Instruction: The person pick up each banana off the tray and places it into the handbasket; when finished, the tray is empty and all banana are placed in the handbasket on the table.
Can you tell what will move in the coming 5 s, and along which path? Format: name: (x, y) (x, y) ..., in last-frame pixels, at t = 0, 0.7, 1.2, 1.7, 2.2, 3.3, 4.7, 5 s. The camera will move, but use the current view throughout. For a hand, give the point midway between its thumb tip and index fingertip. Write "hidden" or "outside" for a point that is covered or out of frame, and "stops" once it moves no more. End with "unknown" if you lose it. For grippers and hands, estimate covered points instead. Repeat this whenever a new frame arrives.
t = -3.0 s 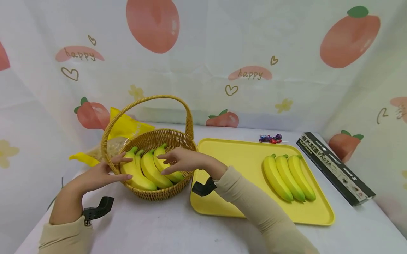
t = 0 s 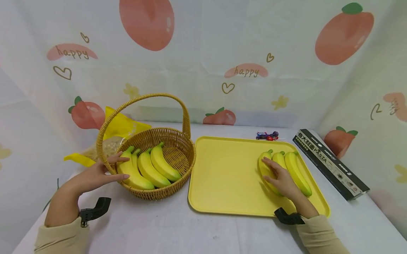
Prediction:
yellow banana: (268, 174) (258, 175) (258, 172) (244, 163) (225, 158) (160, 162) (146, 169) (146, 168)
right hand: (261, 169) (254, 174) (254, 171) (241, 165) (223, 162) (155, 160) (151, 168) (148, 165)

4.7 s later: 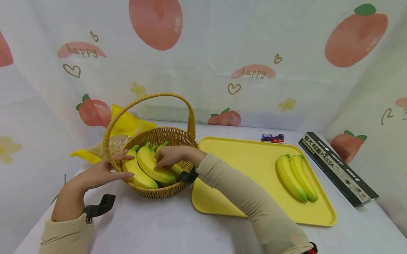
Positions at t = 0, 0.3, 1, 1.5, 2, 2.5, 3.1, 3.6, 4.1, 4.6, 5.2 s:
yellow banana: (289, 179) (289, 179) (289, 179) (289, 179) (289, 179) (289, 179) (289, 179) (287, 178) (284, 178) (278, 175) (277, 175)
right hand: (155, 167) (152, 164) (181, 162) (207, 166) (236, 172) (261, 174) (282, 168) (286, 168) (281, 174) (276, 176) (277, 175)

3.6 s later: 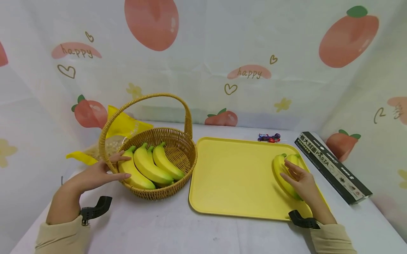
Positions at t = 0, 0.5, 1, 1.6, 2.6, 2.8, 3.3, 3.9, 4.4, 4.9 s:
yellow banana: (283, 177) (279, 177) (274, 174) (273, 174) (265, 168) (261, 164) (248, 156) (222, 155) (198, 159) (175, 154)
right hand: (282, 167) (277, 173) (273, 176) (274, 175) (265, 171) (262, 167) (250, 161) (223, 160) (201, 164) (176, 159)

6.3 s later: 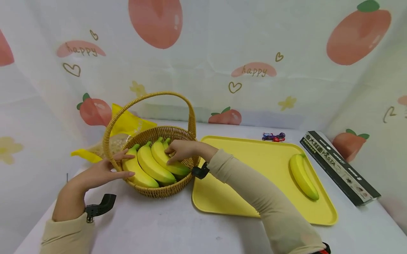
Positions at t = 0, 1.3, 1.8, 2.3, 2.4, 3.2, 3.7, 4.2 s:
right hand: (161, 159) (226, 150) (275, 152) (304, 156) (308, 158) (304, 170) stops

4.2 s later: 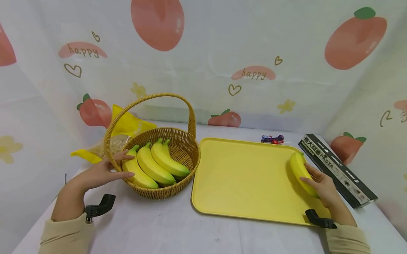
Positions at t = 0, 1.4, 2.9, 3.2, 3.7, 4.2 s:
yellow banana: (302, 174) (268, 158) (213, 160) (199, 157) (182, 149) (178, 148)
right hand: (302, 171) (267, 156) (211, 159) (199, 156) (180, 148) (173, 146)

